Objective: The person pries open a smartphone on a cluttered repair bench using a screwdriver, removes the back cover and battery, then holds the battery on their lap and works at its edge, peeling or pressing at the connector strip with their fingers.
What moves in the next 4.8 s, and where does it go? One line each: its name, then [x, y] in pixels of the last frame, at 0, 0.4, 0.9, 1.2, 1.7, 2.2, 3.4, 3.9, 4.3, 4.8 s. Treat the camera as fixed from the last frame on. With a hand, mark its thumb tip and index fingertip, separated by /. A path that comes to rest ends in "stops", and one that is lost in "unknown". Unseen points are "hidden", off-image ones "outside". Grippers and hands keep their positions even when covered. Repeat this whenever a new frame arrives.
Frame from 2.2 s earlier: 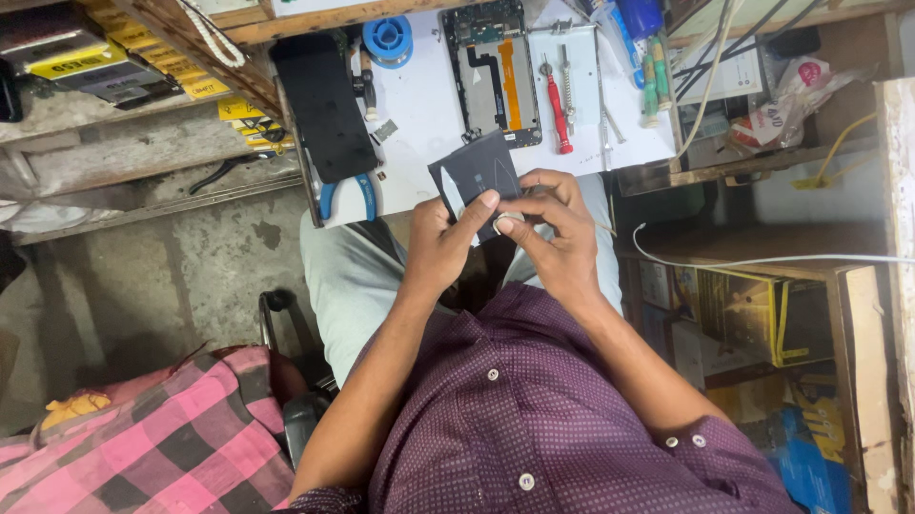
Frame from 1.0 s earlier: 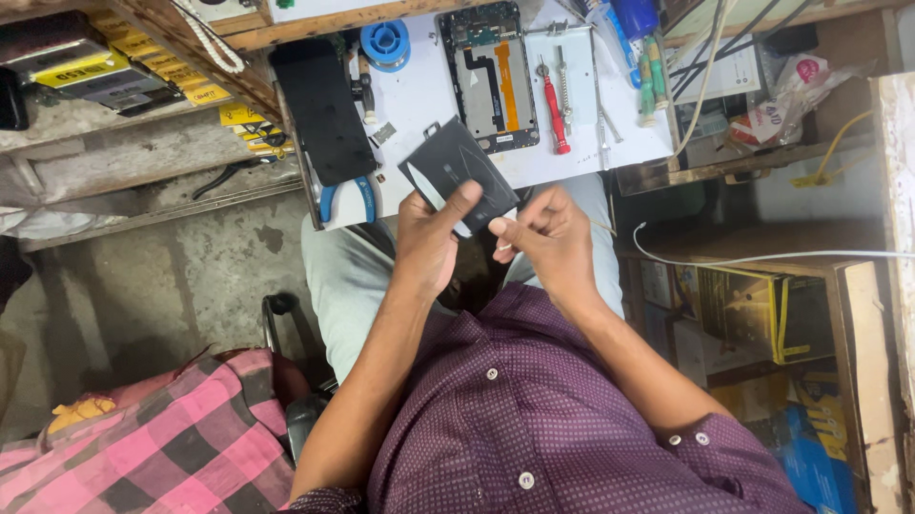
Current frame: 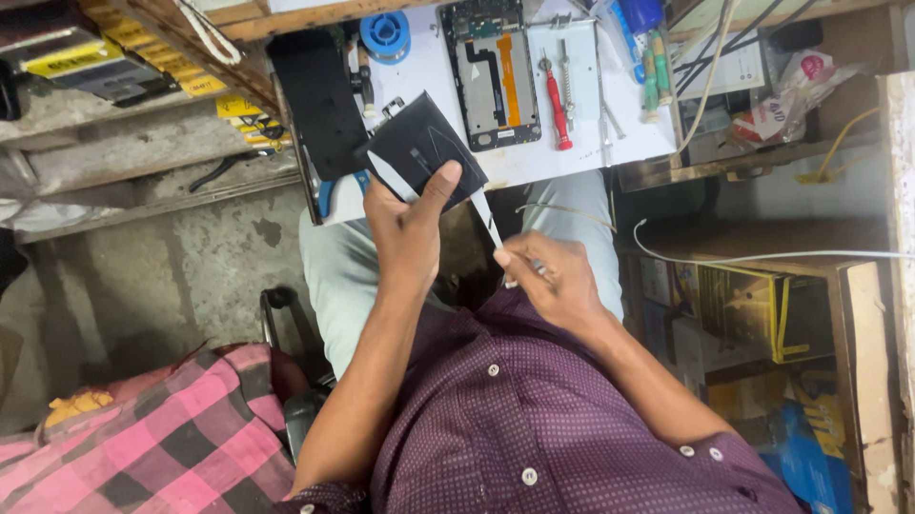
black phone battery: [426, 154] [98, 136] [405, 166] [424, 168] [494, 231] [499, 224] [510, 240] stops
white adhesive strip: [490, 231] [534, 310] [512, 263] [514, 267] hidden hidden hidden hidden hidden hidden
white adhesive strip: [393, 178] [87, 185] [378, 189] [396, 186] hidden hidden hidden hidden hidden hidden
left hand: [451, 166]/[434, 150] [205, 125]/[177, 133] [416, 169]/[416, 156] [433, 174]/[433, 162] [492, 236]/[503, 223] [456, 196]/[471, 180] [475, 209]/[475, 193] [479, 224]/[477, 212] [476, 225]/[474, 213] [469, 219]/[465, 205]
right hand: [501, 257]/[504, 257] [534, 311]/[532, 307] [516, 265]/[514, 261] [512, 255]/[513, 252] [559, 208]/[521, 201] [525, 227]/[524, 190] [518, 222]/[514, 197] [515, 232]/[509, 205] [516, 227]/[508, 200] [518, 224]/[512, 194]

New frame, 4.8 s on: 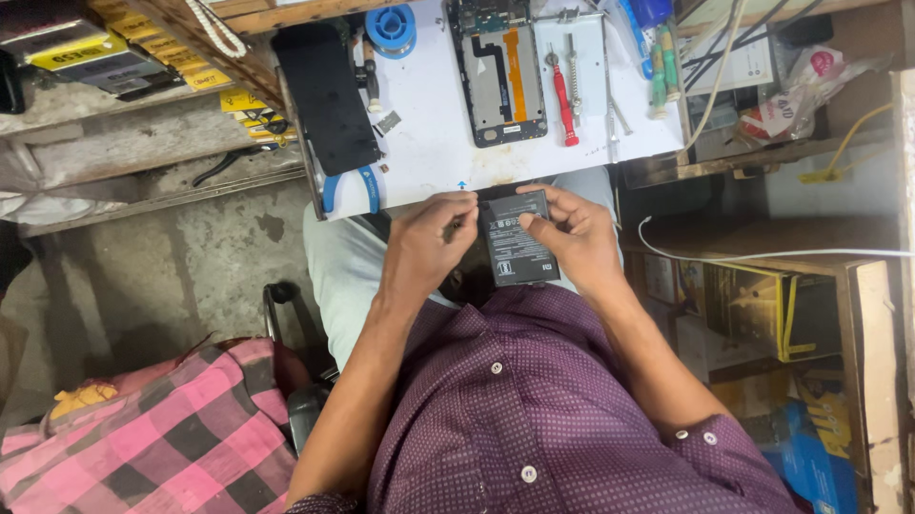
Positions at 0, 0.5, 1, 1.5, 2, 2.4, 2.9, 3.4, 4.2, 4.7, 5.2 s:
black phone battery: [519, 238] [513, 242] [544, 241] [526, 248] [571, 247] [554, 249] [554, 258] [551, 255] [561, 237] [554, 237] [543, 233]
white adhesive strip: hidden hidden hidden hidden hidden hidden hidden hidden [532, 229] [522, 231] [513, 231]
left hand: [473, 216]/[470, 201] [485, 220]/[476, 219] [492, 230]/[491, 222] [495, 233]/[486, 235] [479, 238]/[479, 234] [516, 247]/[507, 232] [506, 263]/[497, 260] [496, 252]/[501, 256] [465, 246]/[473, 252] [470, 222]/[472, 247] [490, 231]/[501, 210]
right hand: [523, 221]/[518, 191] [512, 231]/[513, 196] [542, 225]/[534, 192] [517, 234]/[517, 198] [566, 228]/[552, 201] [552, 232]/[542, 201] [549, 245]/[533, 215] [565, 249]/[558, 232] [571, 255]/[575, 259] [561, 269]/[564, 268] [553, 268]/[551, 266]

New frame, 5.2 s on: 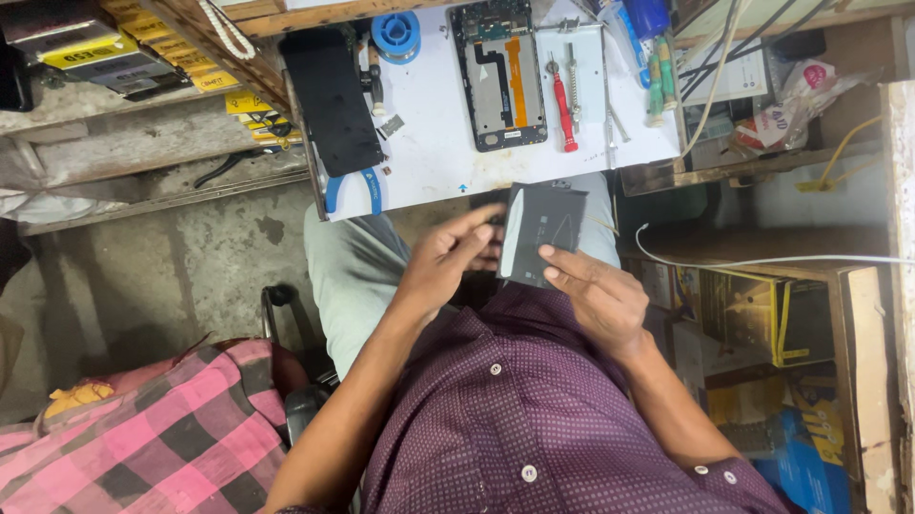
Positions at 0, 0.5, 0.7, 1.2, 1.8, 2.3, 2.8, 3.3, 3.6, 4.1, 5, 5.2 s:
black phone battery: [542, 236] [536, 241] [534, 240] [526, 250] [532, 249] [537, 245] [532, 248] [531, 252] [537, 255] [535, 253] [534, 245] [533, 244]
white adhesive strip: [512, 233] [519, 221] [515, 218] [494, 251] [503, 244] [508, 239] [502, 243] [507, 252] [510, 259] [507, 254] stops
left hand: [489, 233]/[500, 213] [514, 233]/[508, 202] [508, 226]/[504, 204] [505, 219]/[502, 207] [473, 209]/[491, 207] [487, 222]/[489, 215] [495, 224]/[493, 206] [503, 231]/[508, 210] [505, 234]/[508, 220] [500, 234]/[510, 211] [503, 225]/[501, 214] [503, 223]/[498, 216]
right hand: [552, 270]/[549, 268] [548, 224]/[553, 201] [544, 231]/[553, 201] [534, 236]/[553, 185] [539, 230]/[556, 185] [545, 226]/[565, 180] [535, 231]/[553, 186] [531, 232]/[545, 190] [533, 230]/[549, 189] [535, 227]/[555, 184] [532, 225]/[555, 185] [528, 232]/[546, 196]

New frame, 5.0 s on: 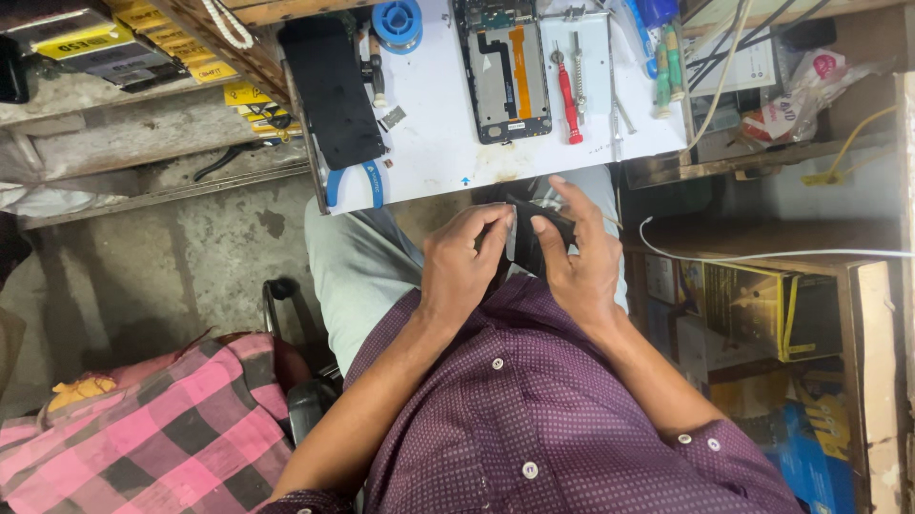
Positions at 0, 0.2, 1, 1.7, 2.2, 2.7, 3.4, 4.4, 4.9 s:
black phone battery: [538, 240] [536, 238] [556, 234] [538, 235] [546, 239] [554, 236] [550, 235] [566, 231] [570, 228]
white adhesive strip: [510, 240] [511, 241] [527, 221] [522, 227] [518, 231] [522, 240] hidden [524, 245] [536, 236]
left hand: [506, 219]/[504, 208] [507, 217]/[501, 210] [511, 241]/[506, 237] [508, 216]/[502, 211] [512, 242]/[501, 234] [508, 253]/[499, 250] [524, 222]/[516, 217] [497, 261]/[485, 260] [531, 260]/[525, 261]
right hand: [535, 220]/[559, 178] [532, 226]/[550, 190] [562, 202]/[592, 159] [527, 226]/[543, 190] [548, 207]/[574, 164] [561, 199]/[589, 164] [550, 206]/[575, 171] [579, 196]/[601, 168] [583, 194]/[609, 166]

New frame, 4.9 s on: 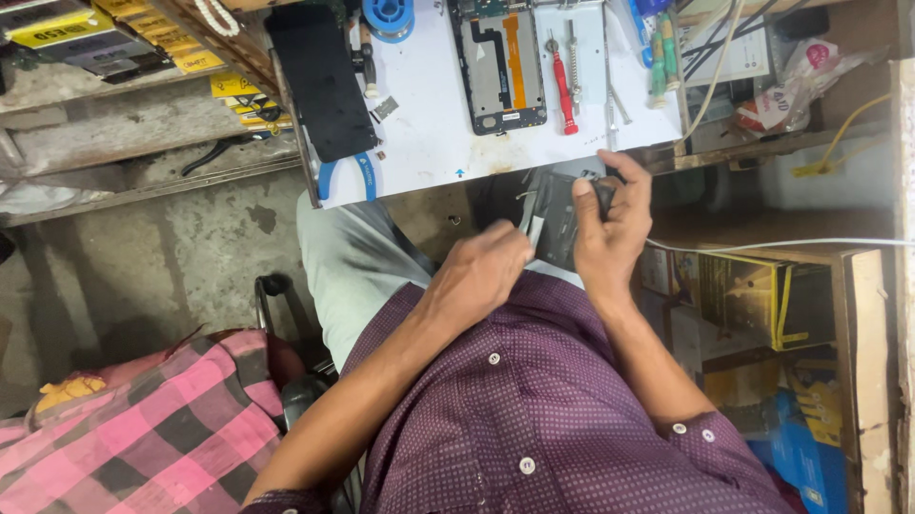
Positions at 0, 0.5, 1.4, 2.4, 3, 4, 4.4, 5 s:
black phone battery: [566, 220] [571, 214] [575, 211] [583, 206] [599, 171] [536, 168] [530, 179] [525, 181]
left hand: [528, 252]/[521, 253] [517, 225]/[522, 236] [540, 242]/[525, 240] [522, 231]/[514, 201] [530, 287]/[528, 286] [481, 211]/[469, 216] [483, 206]/[476, 200] [491, 214]/[474, 180]
right hand: [579, 185]/[605, 157] [593, 175]/[619, 150] [593, 178]/[619, 154] [607, 172]/[637, 152] [634, 128]/[656, 117] [562, 147]/[574, 131] [560, 153]/[561, 142] [555, 177]/[566, 166]

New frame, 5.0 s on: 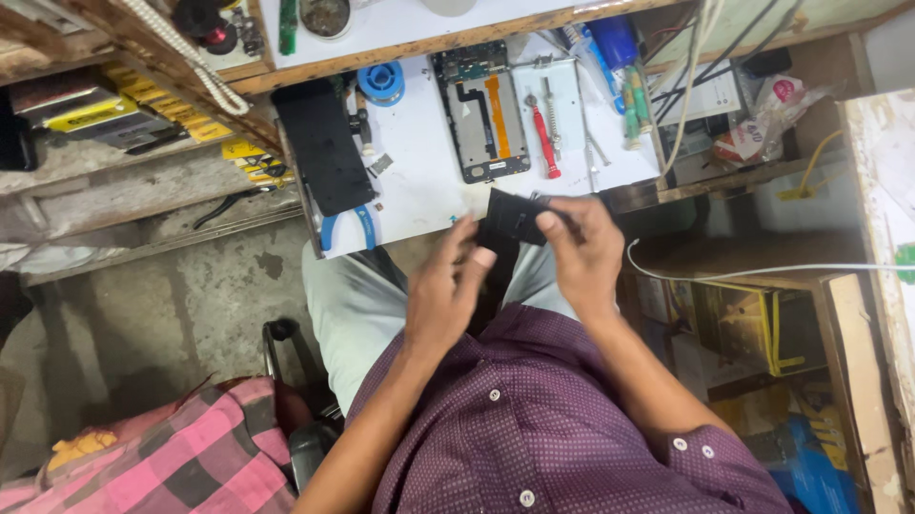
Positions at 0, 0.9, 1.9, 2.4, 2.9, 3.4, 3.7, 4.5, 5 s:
black phone battery: [515, 221] [493, 244] [492, 256] [489, 263] [492, 264] [486, 272] [482, 279] [495, 279] [493, 283]
left hand: [484, 254]/[467, 223] [467, 226]/[473, 223] [476, 249]/[473, 238] [483, 258]/[482, 250] [485, 262]/[483, 251] [488, 277]/[483, 260] [495, 288]/[485, 275] [484, 267]/[477, 240] [481, 268]/[471, 243]
right hand: [543, 217]/[553, 206] [513, 235]/[511, 219] [513, 248]/[513, 229] [517, 246]/[513, 246] [519, 249]/[514, 251] [506, 281]/[507, 261] [509, 282]/[512, 273] [512, 266]/[511, 249] [510, 266]/[505, 252]

